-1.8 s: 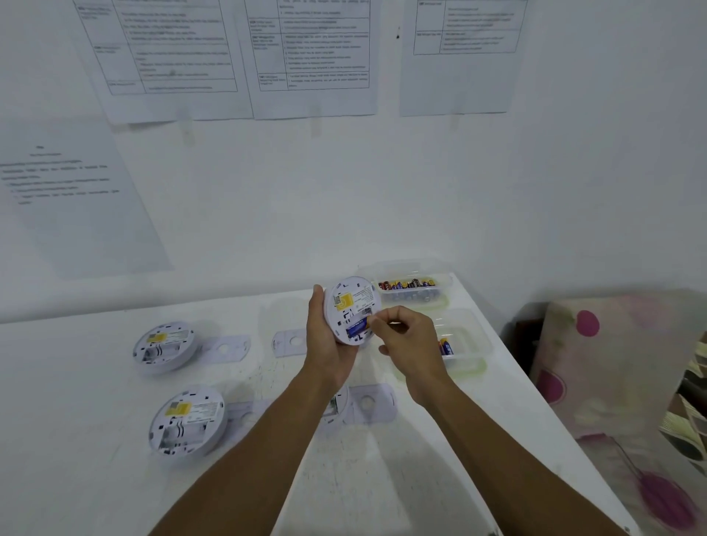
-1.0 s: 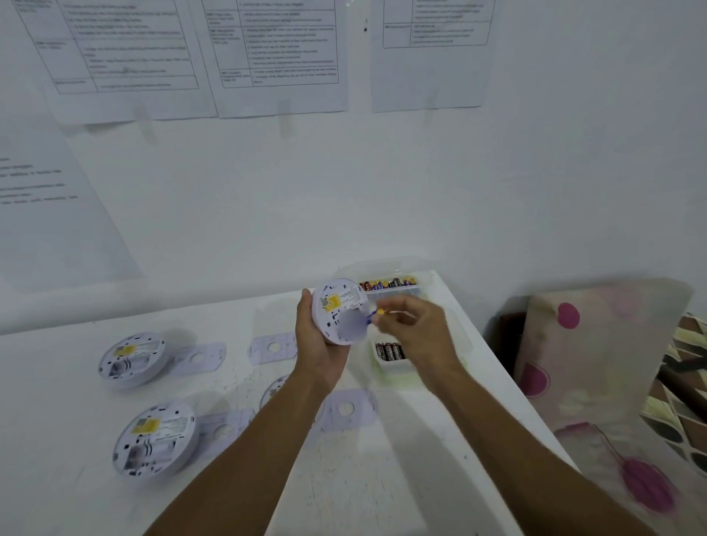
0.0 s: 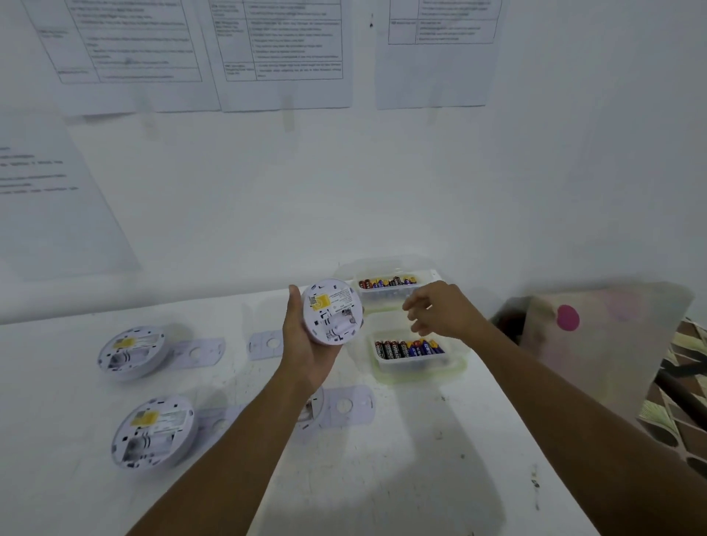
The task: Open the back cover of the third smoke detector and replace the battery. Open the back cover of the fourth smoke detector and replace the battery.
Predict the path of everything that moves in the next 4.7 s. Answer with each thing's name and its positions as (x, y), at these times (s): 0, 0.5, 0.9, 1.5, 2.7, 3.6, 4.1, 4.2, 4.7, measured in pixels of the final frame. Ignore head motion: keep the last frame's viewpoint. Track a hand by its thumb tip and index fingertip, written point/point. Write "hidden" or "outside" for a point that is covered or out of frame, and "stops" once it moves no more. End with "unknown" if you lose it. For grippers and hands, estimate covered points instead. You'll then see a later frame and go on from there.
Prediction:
white round smoke detector: (333, 312) (275, 314) (235, 326) (251, 336) (231, 338) stops
white round smoke detector: hidden hidden hidden (340, 325) (328, 322) (279, 304) (272, 304) (268, 303) (255, 301)
white plastic back cover: hidden hidden hidden hidden hidden (279, 301) (272, 300) (292, 304) (330, 328)
left hand: (300, 288)/(336, 287) (237, 288)/(259, 297) (198, 321)/(198, 318) (210, 331)/(214, 324) (340, 339)/(324, 314) (259, 286)/(296, 286) (252, 289)/(288, 287) (247, 288)/(284, 286) (228, 286)/(262, 284)
right hand: (420, 312)/(409, 312) (293, 312)/(300, 311) (275, 344)/(276, 329) (278, 350)/(279, 328) (374, 303)/(356, 303) (269, 315)/(290, 290) (265, 321)/(279, 294) (277, 308)/(280, 292) (340, 312)/(333, 310)

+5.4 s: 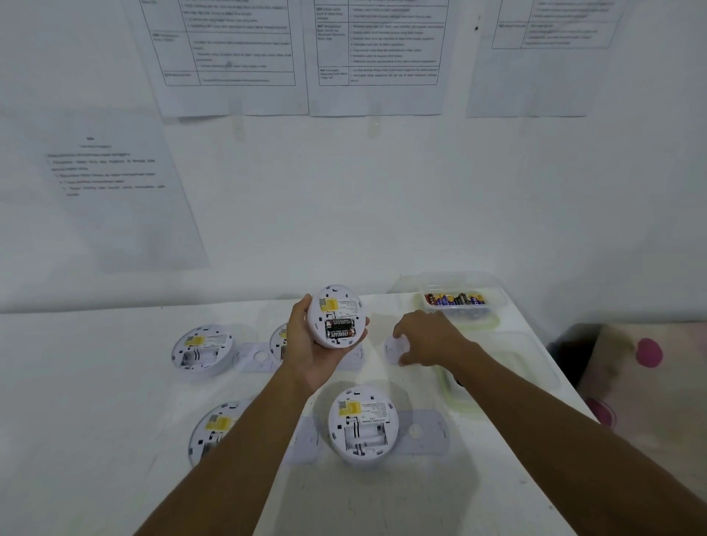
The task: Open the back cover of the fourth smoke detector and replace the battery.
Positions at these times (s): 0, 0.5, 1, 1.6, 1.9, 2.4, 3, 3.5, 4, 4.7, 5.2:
white round smoke detector: (336, 316) (350, 315) (354, 321) (394, 329) (407, 332) (406, 335) (387, 334) (394, 325) (399, 328) (408, 333) (405, 312)
white plastic back cover: (397, 349) (417, 351) stops
black AA battery: (340, 324) (354, 323) (361, 331) (508, 352) (516, 373) (520, 377) (527, 383) (527, 383) hidden hidden hidden
black AA battery: (341, 333) hidden hidden (398, 346) (410, 350) (410, 353) (393, 352) (399, 345) (464, 341) (509, 371) (509, 371)
left hand: (313, 298)/(342, 297) (331, 299)/(364, 300) (334, 304)/(368, 305) (369, 309)/(395, 304) (383, 312)/(408, 306) (376, 309)/(408, 307) (357, 309)/(396, 308) (363, 302)/(400, 300) (363, 303)/(400, 301) (376, 307)/(405, 305) (384, 288)/(417, 289)
right hand: (396, 357)/(396, 333) (351, 332)/(357, 318) (356, 340)/(355, 326) (495, 334)/(497, 337) (504, 354)/(510, 360) (469, 340)/(466, 341) (415, 356)/(406, 346) (419, 342)/(416, 342) (470, 333)/(474, 325) (506, 341)/(503, 346) (482, 294)/(479, 295)

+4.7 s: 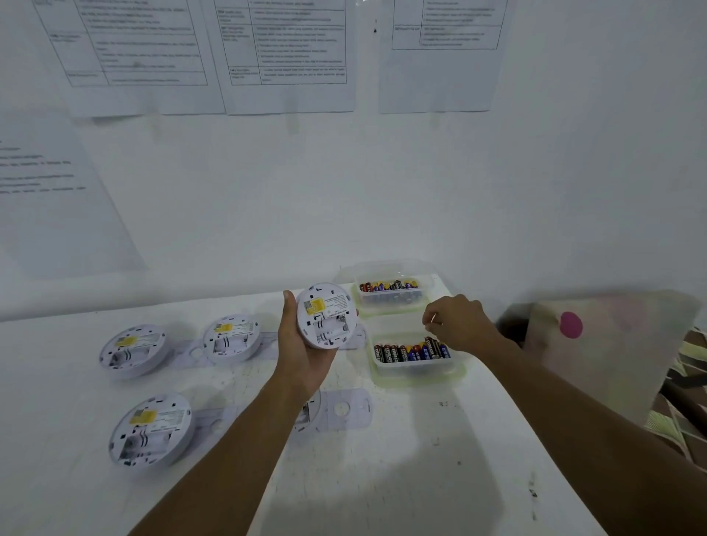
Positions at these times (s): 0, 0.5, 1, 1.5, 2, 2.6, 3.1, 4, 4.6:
white round smoke detector: (327, 316) (324, 298) (315, 290) (317, 289) (311, 290) (308, 292) (314, 294) (309, 292) (306, 296)
black Eveready battery: hidden hidden hidden (373, 264) (315, 302) (311, 308) (317, 309) (312, 306) (306, 315)
black Eveready battery: hidden hidden hidden hidden hidden hidden hidden (387, 276) (303, 302)
left hand: (293, 293)/(329, 291) (304, 275)/(337, 275) (294, 270)/(326, 270) (295, 268)/(325, 268) (285, 270)/(317, 273) (277, 268)/(317, 274) (289, 269)/(321, 276) (284, 269)/(318, 273) (282, 276)/(316, 279)
right hand: (427, 319)/(426, 324) (408, 278)/(405, 279) (396, 285)/(400, 279) (371, 263)/(372, 257) (323, 295)/(326, 298) (351, 281)/(342, 280) (400, 287)/(396, 278) (385, 269)/(385, 266) (313, 304)/(310, 298)

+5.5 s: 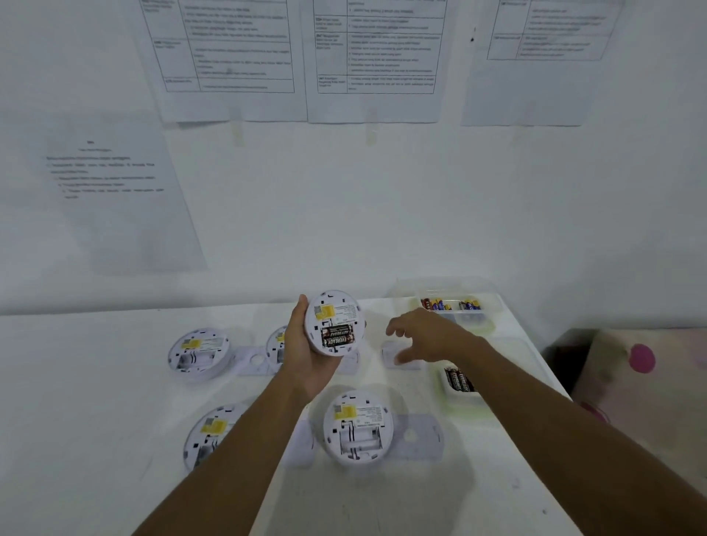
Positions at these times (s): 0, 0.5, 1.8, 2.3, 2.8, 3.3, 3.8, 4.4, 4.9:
white round smoke detector: (335, 323) (331, 318) (337, 325) (336, 329) (337, 327) (334, 319) (329, 325) (343, 334) (376, 324)
white plastic back cover: (399, 354) (390, 350) (343, 325) (342, 327) (342, 322) (338, 317) (333, 316) hidden hidden
left hand: (308, 299)/(338, 300) (306, 298)/(335, 298) (315, 303)/(353, 306) (306, 304)/(350, 305) (314, 306)/(350, 306) (309, 301)/(344, 300) (308, 308)/(345, 309) (320, 300)/(351, 301) (352, 325)/(349, 320)
right hand: (394, 362)/(389, 333) (383, 361)/(384, 336) (334, 329)/(340, 310) (332, 337)/(341, 310) (328, 326)/(343, 311) (327, 322)/(345, 314) (323, 316)/(341, 318) (351, 304)/(349, 318) (395, 324)/(396, 313)

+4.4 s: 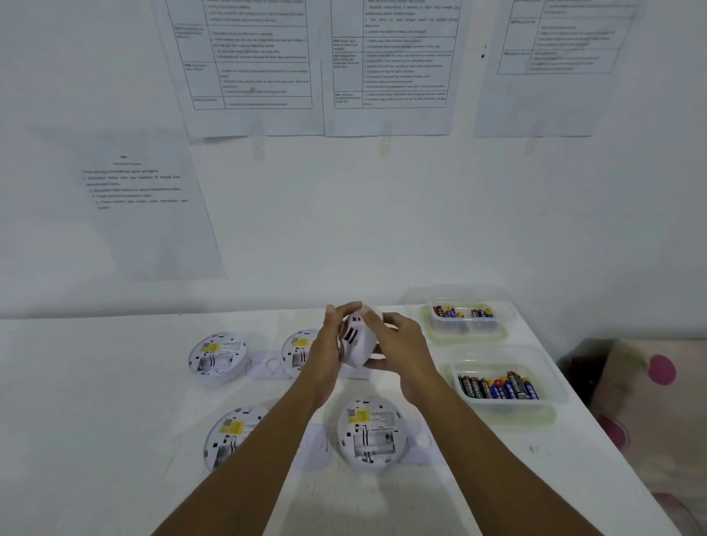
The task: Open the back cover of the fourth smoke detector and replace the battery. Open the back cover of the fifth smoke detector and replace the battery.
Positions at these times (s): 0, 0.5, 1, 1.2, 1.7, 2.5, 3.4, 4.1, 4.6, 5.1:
white round smoke detector: (299, 351) (299, 351) (299, 351) (299, 351) (299, 351) (276, 342) (392, 296) (399, 292) (388, 295) (363, 299)
white round smoke detector: (357, 338) (388, 330) (402, 354) (403, 354) (395, 354) stops
blue and yellow battery: hidden hidden hidden hidden hidden hidden hidden hidden (397, 313) (363, 320)
left hand: (334, 306)/(364, 307) (365, 330)/(362, 326) (382, 346)/(377, 354) (381, 346)/(376, 355) (337, 366)/(315, 316) (302, 362)/(288, 314) (364, 285)/(393, 287) (366, 289)/(393, 291) (358, 290)/(387, 286) (331, 292)/(363, 287)
right hand: (364, 309)/(362, 323) (407, 330)/(408, 319) (421, 346)/(421, 340) (414, 346)/(411, 335) (383, 338)/(376, 330) (326, 343)/(330, 333) (462, 301)/(457, 298) (460, 310)/(459, 304) (406, 308)/(410, 303) (374, 326)/(372, 312)

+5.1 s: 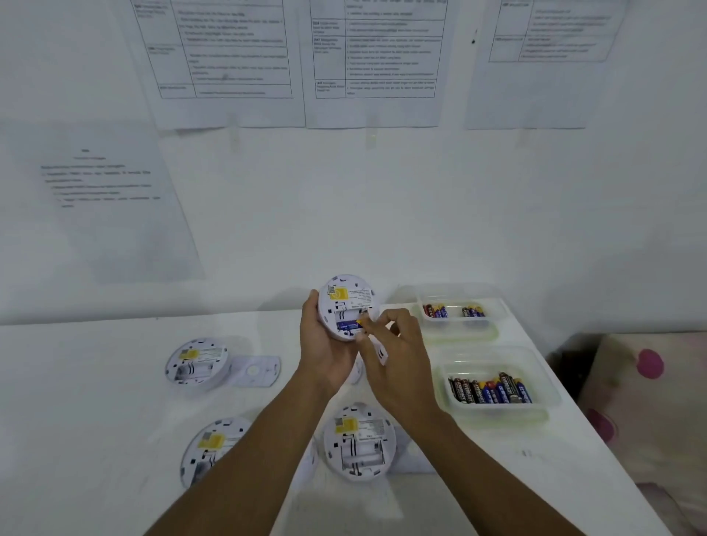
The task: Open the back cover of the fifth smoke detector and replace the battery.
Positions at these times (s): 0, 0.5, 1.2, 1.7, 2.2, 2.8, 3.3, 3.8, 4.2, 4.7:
white round smoke detector: (348, 307) (357, 309) (358, 309) (359, 308) (349, 313) (334, 326) (258, 328) (255, 327) (258, 331) (291, 334)
white plastic back cover: (346, 373) (346, 373) (346, 373) (346, 373) (346, 373) (346, 373) (331, 366) (327, 360) (332, 336) (310, 328)
blue and yellow battery: (350, 325) (359, 327) (359, 328) (361, 327) (350, 332) (335, 347) (269, 343) (268, 343) (269, 346) hidden
blue and yellow battery: hidden hidden (441, 311) (432, 288) (351, 320) (337, 337) (269, 334) (268, 334) (269, 337) hidden
left hand: (316, 295)/(351, 289) (329, 294)/(358, 291) (334, 297)/(360, 291) (335, 296)/(362, 290) (321, 300)/(354, 297) (309, 310)/(340, 306) (236, 312)/(269, 304) (235, 314)/(267, 306) (237, 317)/(268, 310) (269, 317)/(305, 307)
right hand: (362, 332)/(360, 316) (411, 298)/(402, 291) (443, 315)/(441, 308) (435, 286)/(432, 277) (363, 317)/(356, 314) (324, 333)/(361, 294) (319, 381)/(324, 352) (314, 357)/(319, 337) (331, 331)/(330, 316) (307, 324)/(310, 315)

